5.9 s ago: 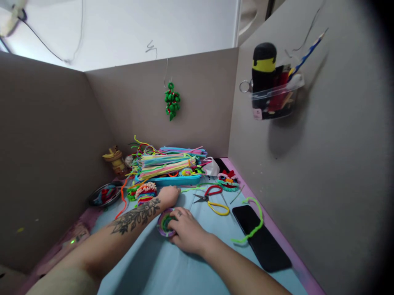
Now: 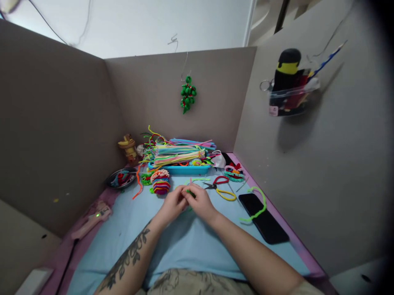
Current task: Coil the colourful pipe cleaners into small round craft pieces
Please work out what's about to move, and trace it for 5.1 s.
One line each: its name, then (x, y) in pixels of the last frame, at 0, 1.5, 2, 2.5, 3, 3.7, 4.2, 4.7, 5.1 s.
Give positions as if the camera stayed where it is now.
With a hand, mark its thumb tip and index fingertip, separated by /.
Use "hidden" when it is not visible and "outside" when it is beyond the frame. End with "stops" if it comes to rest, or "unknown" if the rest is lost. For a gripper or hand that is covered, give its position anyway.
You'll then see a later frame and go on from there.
pastel striped coiled pipe cleaner bowl: (187, 197) (187, 204) (187, 206) (186, 207) (188, 210) (188, 210) (187, 210) (186, 199) (186, 203)
short pink pipe cleaner: (190, 184) (187, 194) (188, 197) (188, 195) (189, 199) (190, 199) (191, 204) (180, 219) (187, 203)
left hand: (188, 197)/(190, 193) (189, 195)/(188, 194) (187, 192)/(186, 197) (190, 196)/(188, 201) (190, 197)/(188, 203) (190, 198)/(190, 204) (192, 196)/(190, 207) (191, 201)/(187, 208) (190, 203)/(187, 210)
right hand: (185, 192)/(182, 195) (191, 192)/(187, 191) (191, 194)/(187, 196) (191, 195)/(187, 193) (193, 197)/(189, 199) (192, 196)/(190, 198) (193, 201)/(192, 206) stops

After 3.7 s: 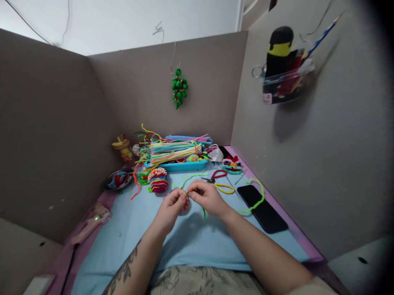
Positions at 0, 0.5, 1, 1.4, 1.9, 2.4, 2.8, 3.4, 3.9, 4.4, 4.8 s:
pastel striped coiled pipe cleaner bowl: (185, 206) (184, 207) (182, 196) (183, 200) (181, 199) (179, 200) (177, 200) (177, 201) (177, 201) (181, 194) (185, 194)
short pink pipe cleaner: (187, 196) (188, 201) (177, 216) (184, 200) (163, 201) (168, 201) (158, 207) (152, 207) (163, 197) (164, 181) hidden
left hand: (187, 194)/(187, 200) (188, 193)/(188, 203) (187, 197)/(184, 204) (186, 200)/(185, 206) (185, 207)/(188, 206) (176, 201)/(177, 203) (160, 207)/(160, 211) (150, 210)/(154, 204) (164, 203)/(168, 196) (169, 182)/(171, 179) (179, 193)/(181, 186)
right hand: (189, 192)/(187, 195) (190, 197)/(189, 202) (190, 198)/(187, 201) (190, 199)/(187, 201) (190, 203)/(187, 205) (191, 196)/(186, 194) (192, 198)/(188, 201) (190, 197)/(188, 198) (185, 204)/(181, 199) (182, 195)/(181, 196) (191, 194)/(190, 194)

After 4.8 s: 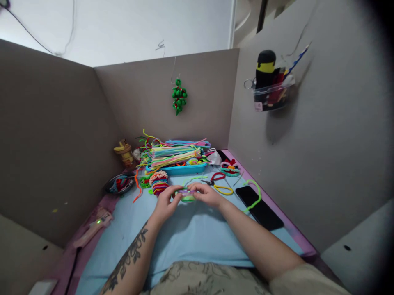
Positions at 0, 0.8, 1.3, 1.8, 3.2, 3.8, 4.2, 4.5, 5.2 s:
pastel striped coiled pipe cleaner bowl: (187, 195) (183, 186) (184, 193) (182, 200) (183, 196) (185, 196) stops
left hand: (181, 194)/(183, 188) (179, 198)/(179, 203) (182, 201)/(187, 197) (185, 212)/(188, 203) (186, 206)/(188, 203) (185, 205)/(188, 203) (186, 204)/(188, 200) (180, 195)/(183, 194) (182, 196)/(182, 198)
right hand: (193, 194)/(191, 195) (190, 195)/(186, 194) (191, 197)/(187, 196) (190, 203)/(187, 203) (188, 203)/(186, 201) (190, 202)/(187, 201) (187, 202)/(189, 201) (191, 196)/(188, 195) (189, 193)/(189, 196)

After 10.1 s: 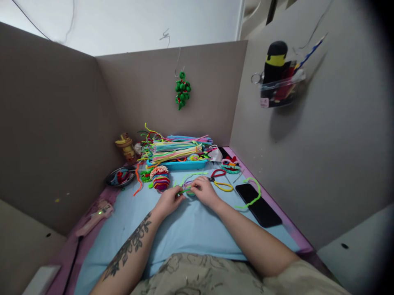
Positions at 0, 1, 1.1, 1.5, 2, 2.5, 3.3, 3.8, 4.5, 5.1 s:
pastel striped coiled pipe cleaner bowl: (189, 188) (196, 183) (196, 183) (198, 182) (193, 184) (188, 189) (185, 193) (185, 195) (190, 186) (187, 183)
short pink pipe cleaner: hidden (168, 183) (169, 184) (169, 184) (169, 185) (165, 187) hidden hidden (192, 199) (185, 205)
left hand: (184, 197)/(185, 195) (172, 185)/(174, 184) (172, 185)/(174, 184) (169, 186)/(170, 184) (171, 185)/(172, 183) (179, 186)/(175, 185) (174, 186)/(172, 184) (178, 190)/(178, 188) (193, 209)/(200, 210) (180, 186)/(178, 183)
right hand: (192, 187)/(192, 190) (201, 182)/(200, 179) (201, 181)/(200, 179) (206, 178)/(205, 175) (198, 182)/(197, 180) (191, 188)/(191, 186) (190, 191)/(186, 193) (184, 194)/(184, 196) (188, 188)/(185, 186) (187, 190)/(185, 189)

